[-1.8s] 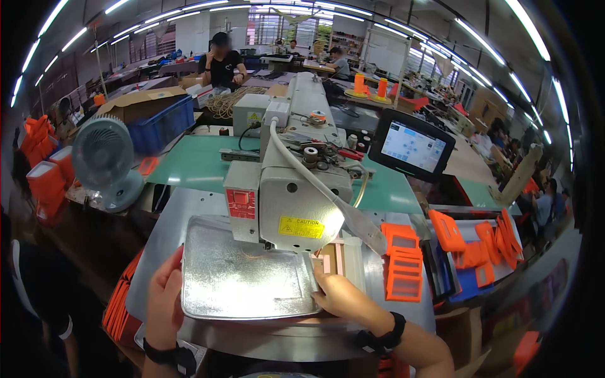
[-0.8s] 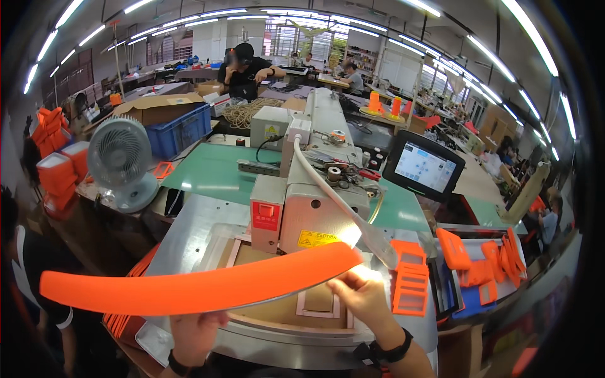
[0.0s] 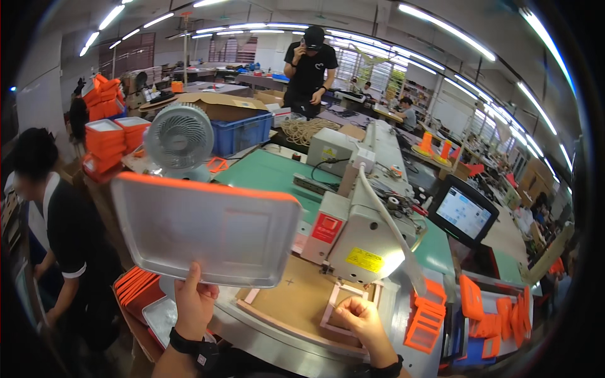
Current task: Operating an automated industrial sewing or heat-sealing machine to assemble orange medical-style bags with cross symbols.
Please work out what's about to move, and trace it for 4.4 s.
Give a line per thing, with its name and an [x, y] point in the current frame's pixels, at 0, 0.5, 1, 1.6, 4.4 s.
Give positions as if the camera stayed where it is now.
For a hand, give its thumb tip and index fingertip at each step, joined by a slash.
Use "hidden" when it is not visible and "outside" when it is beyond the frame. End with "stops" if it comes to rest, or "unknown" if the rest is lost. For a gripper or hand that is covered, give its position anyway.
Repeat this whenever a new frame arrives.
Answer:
orange bag panel with silver foil lining: [203, 232] [202, 230] [207, 238] [209, 241] [185, 329]
left hand: [196, 263]/[201, 262] [196, 265]/[196, 261] [199, 277]/[196, 266] [196, 276]/[197, 267] [164, 332]/[158, 328]
right hand: [338, 310]/[339, 311] [337, 333]/[332, 322] [440, 197]/[437, 185] [405, 181]/[395, 173] [406, 357]/[395, 349]

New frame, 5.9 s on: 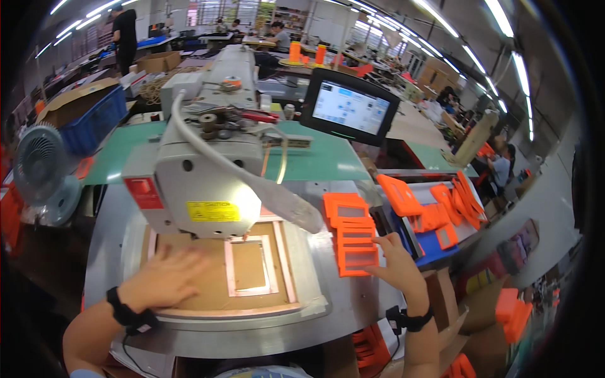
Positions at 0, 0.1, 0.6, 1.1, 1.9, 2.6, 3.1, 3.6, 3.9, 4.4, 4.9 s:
small orange window frame: [357, 261] [357, 261] [358, 260] [294, 254] [252, 266] [253, 270] [251, 267] stops
orange bag panel with silver foil lining: hidden hidden hidden hidden hidden hidden hidden hidden [398, 324] [402, 315] [438, 277]
left hand: [195, 293]/[203, 260] [174, 276]/[177, 245] [248, 317]/[262, 292] [162, 258]/[166, 239] [223, 281]/[235, 263] [235, 289]/[243, 262] [231, 300]/[254, 290] [225, 296]/[244, 287] [225, 294]/[239, 287] [216, 287]/[238, 277] [212, 297]/[230, 287]
right hand: [370, 270]/[375, 243] [365, 271]/[368, 241] [372, 259]/[378, 246] [307, 267]/[301, 236] [267, 270]/[260, 251] [271, 274]/[270, 253] [275, 287]/[268, 251] [367, 285]/[364, 264] [373, 350]/[366, 353] [396, 338]/[401, 336] [447, 334]/[449, 335]

